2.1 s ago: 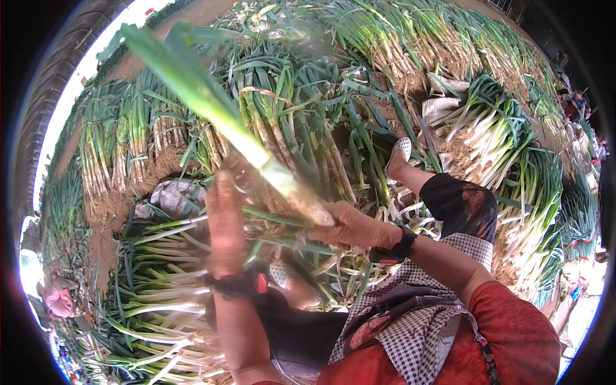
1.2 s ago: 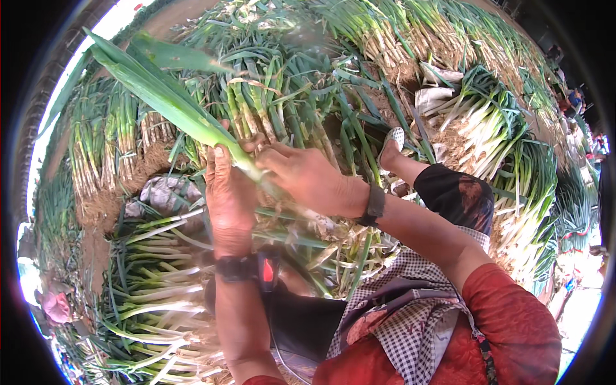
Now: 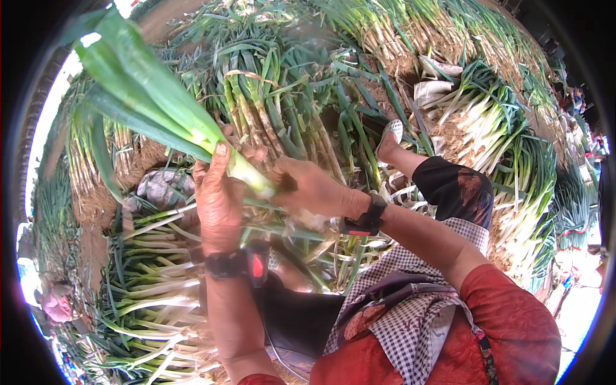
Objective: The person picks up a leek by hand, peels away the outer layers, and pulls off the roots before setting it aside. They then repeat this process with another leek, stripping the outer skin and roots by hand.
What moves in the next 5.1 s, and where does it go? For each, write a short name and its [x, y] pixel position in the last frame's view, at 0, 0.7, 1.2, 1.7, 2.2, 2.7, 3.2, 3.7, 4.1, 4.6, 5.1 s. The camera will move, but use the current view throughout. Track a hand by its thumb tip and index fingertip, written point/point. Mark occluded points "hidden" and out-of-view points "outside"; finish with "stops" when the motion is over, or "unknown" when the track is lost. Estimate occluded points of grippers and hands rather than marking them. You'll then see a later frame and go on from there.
leek with white stalk and green leaves: [226, 157] [229, 160] [232, 158] [222, 161] [189, 174] [197, 173] [192, 187] [193, 187] [192, 185] [191, 190] [198, 189]
left hand: [221, 147]/[225, 133] [219, 146]/[220, 131] [221, 145]/[220, 133] [205, 148]/[213, 140] [149, 165]/[159, 148] [149, 172]/[178, 152] [139, 179]/[175, 161] [132, 186]/[165, 165] [132, 192]/[163, 172] [139, 189]/[169, 171] [141, 182]/[162, 166]
right hand: [276, 203]/[280, 182] [273, 207]/[281, 188] [270, 201]/[279, 181] [265, 198]/[270, 177] [342, 245]/[343, 241] [272, 205]/[277, 187] [309, 171]/[311, 177] [316, 196]/[315, 180] [290, 209]/[292, 191] [288, 224]/[287, 213] [336, 225]/[339, 216]

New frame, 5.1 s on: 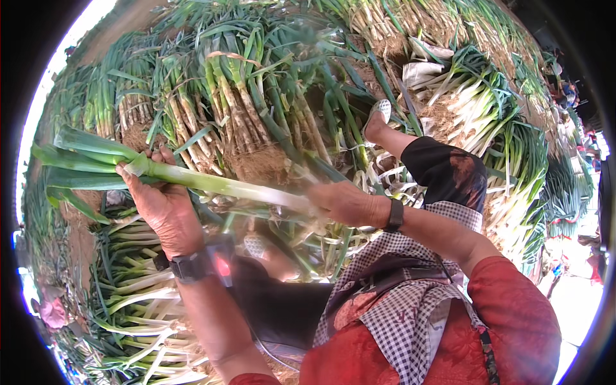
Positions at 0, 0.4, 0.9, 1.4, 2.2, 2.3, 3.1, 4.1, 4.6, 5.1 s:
leek with white stalk and green leaves: [173, 174] [171, 174] [175, 173] [153, 194] [149, 190] [150, 188] [156, 199] [160, 180] [167, 177] [157, 181]
left hand: [115, 171]/[137, 153] [110, 173]/[126, 152] [132, 150]/[160, 128] [95, 193]/[109, 164] [104, 187]/[110, 156] [106, 185]/[112, 153] [96, 195]/[106, 162] [122, 180]/[135, 163] [125, 175]/[136, 150] [106, 184]/[115, 149]
right hand: [322, 207]/[324, 198] [301, 201]/[302, 185] [279, 241]/[276, 234] [354, 205]/[352, 200] [278, 231]/[277, 222] [279, 230]/[279, 221] [297, 237]/[294, 226] [242, 205]/[244, 193] [254, 190]/[256, 182] [319, 175]/[320, 166]

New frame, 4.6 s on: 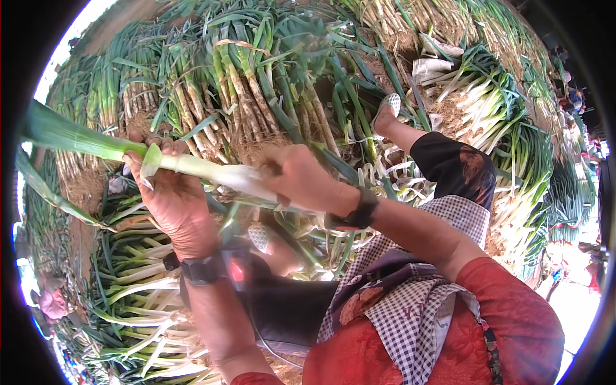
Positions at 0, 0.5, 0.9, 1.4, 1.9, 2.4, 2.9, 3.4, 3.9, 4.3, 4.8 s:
leek with white stalk and green leaves: [173, 162] [163, 166] [176, 158] [167, 172] [157, 159] [179, 148] [178, 150] [76, 160] [110, 296] hidden hidden
thick leek with white stalk and green leaves: hidden hidden hidden hidden hidden hidden hidden hidden hidden [295, 92] [310, 82]
left hand: [129, 158]/[142, 133] [108, 167]/[119, 131] [124, 158]/[132, 134] [110, 179]/[119, 155] [109, 181]/[125, 165] [155, 139]/[162, 125] [153, 143]/[171, 120] [147, 156]/[163, 164] [109, 257]/[111, 261] [205, 161]/[221, 169] [268, 186]/[269, 163]
right hand: [264, 178]/[266, 170] [330, 165]/[330, 156] [280, 189]/[283, 179] [337, 138]/[337, 145] [397, 133]/[396, 131] [307, 205]/[308, 195] [329, 201]/[317, 194] [257, 201]/[239, 176] [331, 186]/[332, 185] [317, 184]/[320, 188] [334, 138]/[337, 143]

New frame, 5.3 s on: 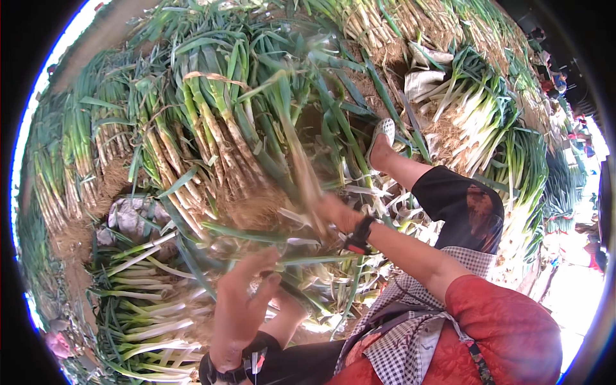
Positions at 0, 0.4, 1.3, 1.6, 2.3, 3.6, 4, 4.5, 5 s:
thick leek with white stalk and green leaves: [294, 144] [321, 230] outside outside [212, 261] [267, 310] [177, 285] [207, 320] [220, 314]
left hand: [278, 280]/[275, 252] [272, 271]/[266, 246] [263, 185]/[228, 136] [350, 258]/[347, 247] [120, 264]/[134, 198] [196, 258]/[260, 238] [110, 317]/[156, 282] [126, 305]/[142, 245] [133, 304]/[145, 229]
right hand: [311, 208]/[313, 205] [325, 205]/[325, 215] [406, 284]/[409, 261] [381, 268]/[383, 248] [349, 258]/[346, 247] [298, 250]/[292, 248] [350, 242]/[340, 233] [291, 288]/[290, 269] [294, 292]/[291, 284]

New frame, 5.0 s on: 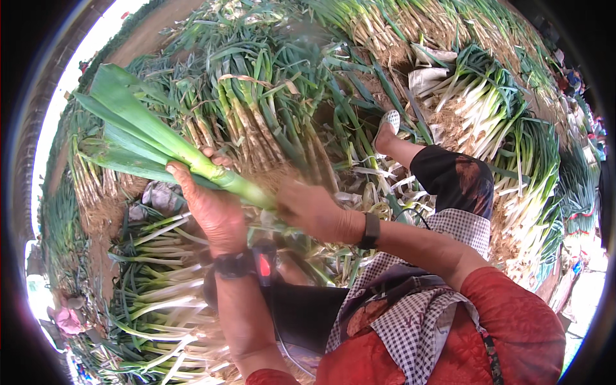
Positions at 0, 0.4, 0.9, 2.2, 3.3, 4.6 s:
thick leek with white stalk and green leaves: [219, 175] [184, 201] [177, 200] [187, 208] [169, 210] [179, 197]
left hand: [167, 170]/[189, 140] [117, 215]/[128, 181] [118, 223]/[130, 189] [128, 200]/[143, 166] [110, 210]/[132, 179] [139, 197]/[169, 180]
right hand: [286, 220]/[283, 208] [364, 237]/[365, 236] [267, 210]/[254, 192] [312, 212]/[306, 205] [382, 224]/[384, 224] [293, 217]/[291, 207]

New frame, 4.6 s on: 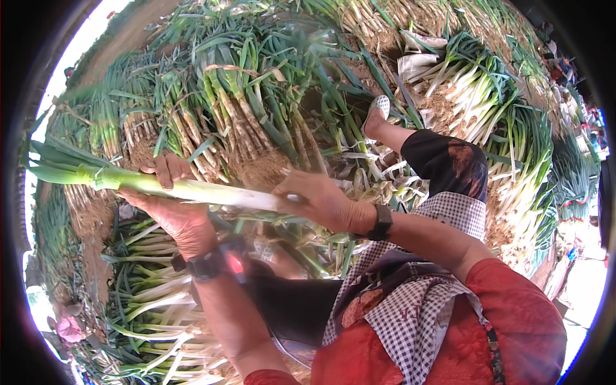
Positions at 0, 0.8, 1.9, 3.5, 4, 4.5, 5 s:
thick leek with white stalk and green leaves: [164, 187] [162, 198] [130, 213] [236, 99] [246, 158] [116, 214] outside
left hand: [123, 189]/[153, 169] [105, 197]/[124, 190] [121, 206]/[130, 197] [231, 164]/[215, 141] [204, 195]/[195, 177] [135, 283]/[132, 270] outside
right hand: [283, 203]/[281, 193] [344, 182]/[344, 175] [298, 209]/[294, 198] outside [387, 72]/[377, 66] [415, 41]/[416, 39] [376, 89]/[369, 81]

